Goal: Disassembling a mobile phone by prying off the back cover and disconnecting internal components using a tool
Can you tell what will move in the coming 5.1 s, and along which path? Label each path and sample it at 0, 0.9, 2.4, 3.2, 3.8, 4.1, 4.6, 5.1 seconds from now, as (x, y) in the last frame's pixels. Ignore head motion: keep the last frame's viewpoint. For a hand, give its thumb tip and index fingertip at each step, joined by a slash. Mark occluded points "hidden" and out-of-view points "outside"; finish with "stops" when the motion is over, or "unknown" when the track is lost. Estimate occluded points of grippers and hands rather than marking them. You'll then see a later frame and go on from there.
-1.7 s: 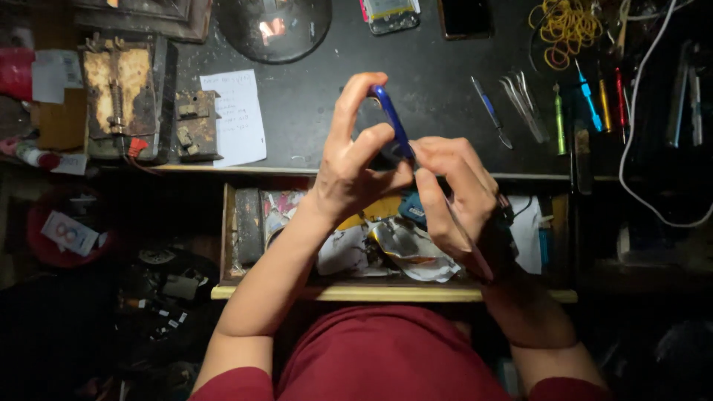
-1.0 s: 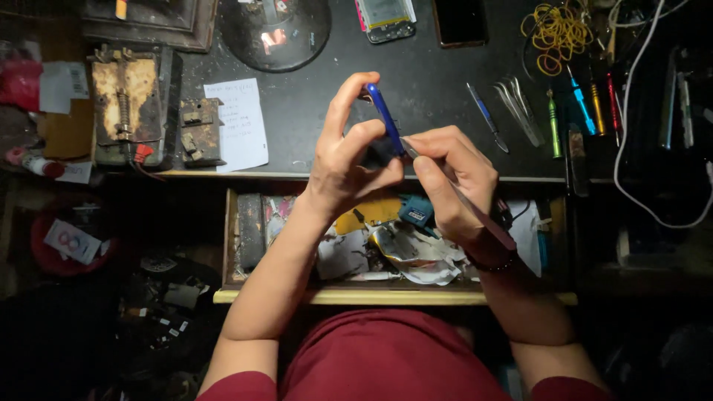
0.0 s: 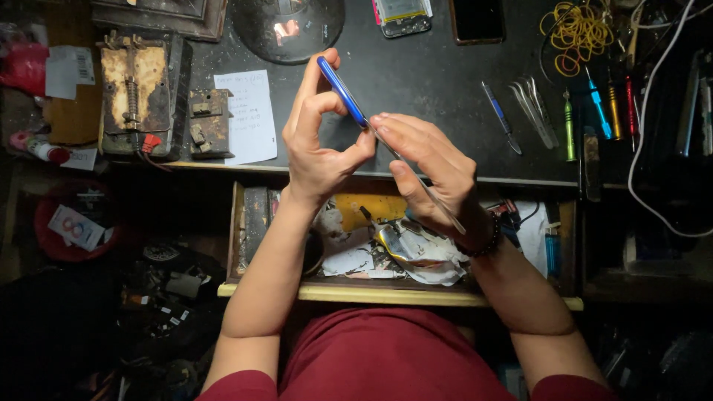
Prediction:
smartphone body: (344, 96) (358, 105) (405, 121) (408, 128) (409, 124) (409, 124) (418, 126) (416, 124)
blue phone back cover: (341, 92) (356, 100) (399, 118) (400, 125) (404, 119) (405, 119) stops
flat metal pry tool: (421, 183) (439, 181) (455, 177) (448, 141) (440, 153) (439, 153) (455, 147) (463, 140)
left hand: (369, 120)/(346, 115) (378, 132)/(361, 120) (406, 160)/(392, 103) (408, 166)/(389, 64) (421, 166)/(392, 67) (426, 168)/(395, 70) (417, 179)/(403, 79) (420, 179)/(398, 80)
right hand: (396, 165)/(380, 130) (405, 160)/(389, 140) (403, 174)/(402, 121) (434, 114)/(427, 84) (429, 120)/(418, 91) (430, 123)/(420, 89) (440, 118)/(425, 96) (442, 112)/(420, 103)

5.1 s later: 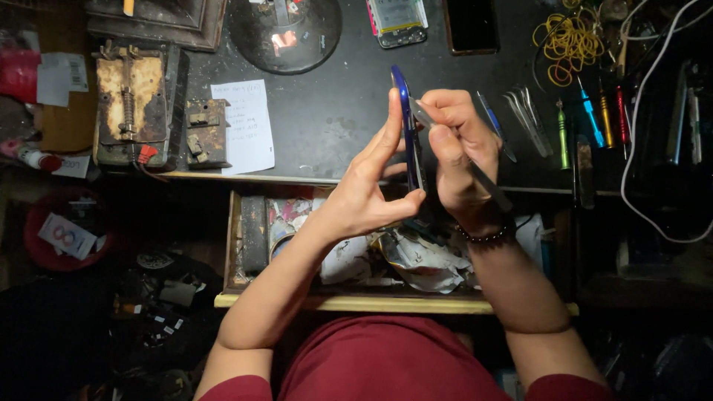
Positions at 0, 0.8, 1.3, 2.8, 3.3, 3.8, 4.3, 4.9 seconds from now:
smartphone body: (414, 138) (394, 121) (373, 117) (373, 132) (381, 142) (391, 145) (385, 151) (389, 157)
blue phone back cover: (408, 131) (389, 113) (370, 109) (370, 127) (380, 136) (391, 141) (384, 147) (388, 153)
flat metal pry tool: (461, 156) (447, 188) (442, 189) (441, 221) (457, 214) (480, 197) (458, 242) (464, 185)
left hand: (419, 191)/(397, 97) (401, 165)/(381, 92) (375, 147)/(362, 107) (399, 155)/(380, 145) (403, 163)/(386, 155) (412, 167)/(401, 158) (410, 179)/(385, 165) (413, 178)/(390, 161)
right hand: (440, 129)/(418, 119) (430, 163)/(416, 131) (420, 162)/(407, 139) (409, 185)/(395, 163) (425, 183)/(407, 172) (438, 183)/(421, 181) (425, 201)/(410, 176) (426, 160)/(410, 162)

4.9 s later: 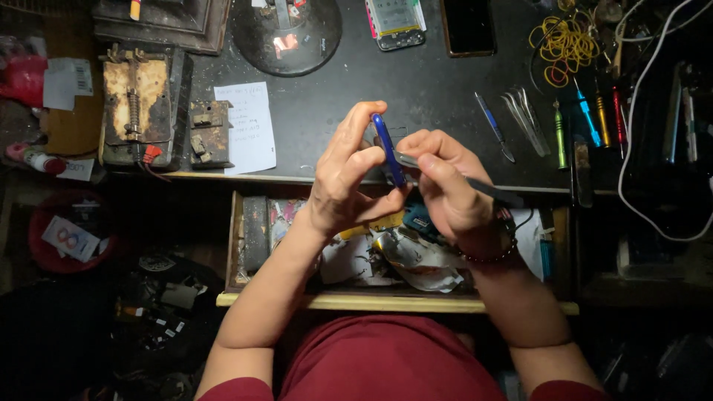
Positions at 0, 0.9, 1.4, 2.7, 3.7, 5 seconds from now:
smartphone body: (388, 154) (403, 123) (405, 131) (394, 135) (391, 127) (390, 126)
blue phone back cover: (387, 149) (390, 114) (378, 132) (367, 134) (364, 128) (363, 130)
flat metal pry tool: (461, 180) (436, 193) (465, 196) (440, 188) (531, 141) (517, 146)
left hand: (411, 174)/(389, 157) (413, 112)/(377, 88) (397, 120)/(387, 95) (378, 118)/(374, 116) (375, 119)/(361, 124) (380, 124)/(362, 124)
right hand: (424, 156)/(408, 158) (407, 162)/(404, 126) (427, 143)/(398, 141) (417, 154)/(419, 128) (542, 160)/(540, 147) (524, 164)/(525, 152)

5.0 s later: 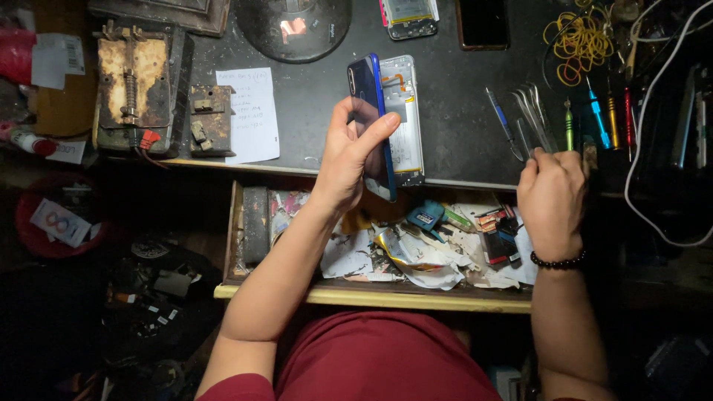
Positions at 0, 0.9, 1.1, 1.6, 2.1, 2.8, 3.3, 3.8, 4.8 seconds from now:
smartphone body: (403, 120) (388, 126) (388, 123) (384, 131) (390, 145) (371, 149) (356, 139) (305, 131) (299, 144)
blue phone back cover: (374, 123) (388, 122) (390, 118) (393, 124) (433, 130) (418, 138) (406, 133) (358, 126) (348, 140)
flat metal pry tool: (527, 145) (532, 161) stops
left hand: (393, 117)/(373, 116) (373, 105)/(376, 105) (373, 107)/(378, 102) (361, 96)/(379, 96) (391, 139)/(377, 115) (378, 139)/(366, 125) (367, 122)/(355, 111) (315, 115)/(302, 98) (307, 128)/(294, 114)
right hand: (533, 164)/(535, 151) (415, 148)/(421, 99) (372, 163)/(420, 101) (380, 163)/(418, 111) (444, 139)/(425, 124) (426, 145)/(415, 152) (407, 135)/(402, 150) (429, 123)/(424, 117) (413, 131)/(421, 137)

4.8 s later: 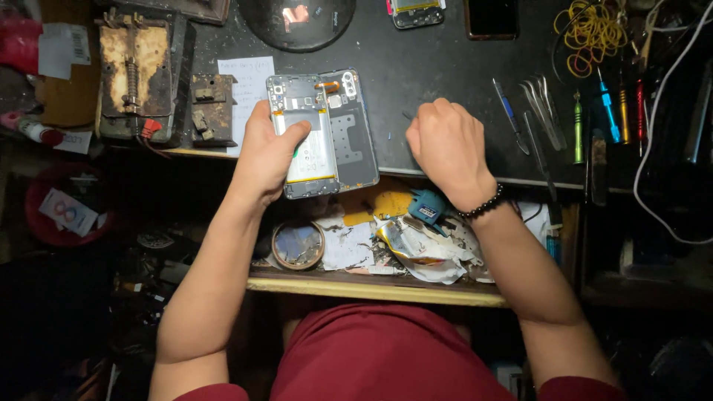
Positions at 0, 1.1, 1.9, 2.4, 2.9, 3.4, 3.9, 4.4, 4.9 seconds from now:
smartphone body: (303, 135) (305, 135) (369, 124) (376, 121) (377, 125) (383, 128) stops
blue phone back cover: (352, 131) (356, 131) (412, 125) (417, 126) stops
small SIM card tray: (408, 117) (421, 142) stops
green precision screwdriver: (578, 129) (578, 129) (578, 129) (578, 129) (578, 129) (586, 119) (594, 109) (489, 85) (447, 76)
left hand: (310, 118)/(298, 104) (313, 118)/(299, 105) (373, 111)/(359, 100) (378, 118)/(360, 104) (383, 117)/(356, 95) (381, 118)/(352, 84) (383, 114)/(363, 99) (382, 116)/(359, 89) (382, 116)/(360, 91)
right hand: (419, 123)/(427, 129) (395, 136)/(405, 140) (428, 131)/(434, 139) (432, 137)/(441, 146) (435, 136)/(446, 148) (550, 120)/(549, 124) (589, 134)/(591, 146) (503, 77)/(499, 80) (451, 62)/(452, 77)

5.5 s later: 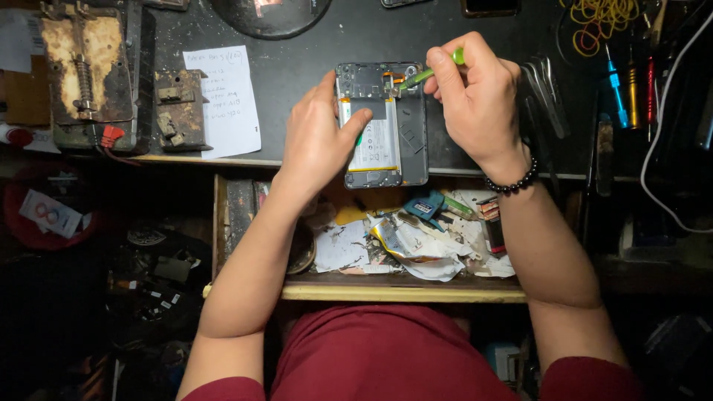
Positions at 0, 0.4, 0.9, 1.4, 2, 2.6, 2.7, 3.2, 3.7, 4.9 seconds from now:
green precision screwdriver: (430, 71) (429, 73) (429, 73) (416, 68) (416, 73) (415, 80) (415, 80) (415, 75) (415, 74) (422, 82)
right hand: (433, 52)/(438, 65) (437, 50)/(440, 65) (438, 51)/(440, 66) (409, 55)/(405, 45) (420, 55)/(409, 40) (406, 50)/(416, 52) (417, 55)/(404, 38) (403, 58)/(408, 55) (407, 56)/(412, 55) (444, 77)/(440, 81)

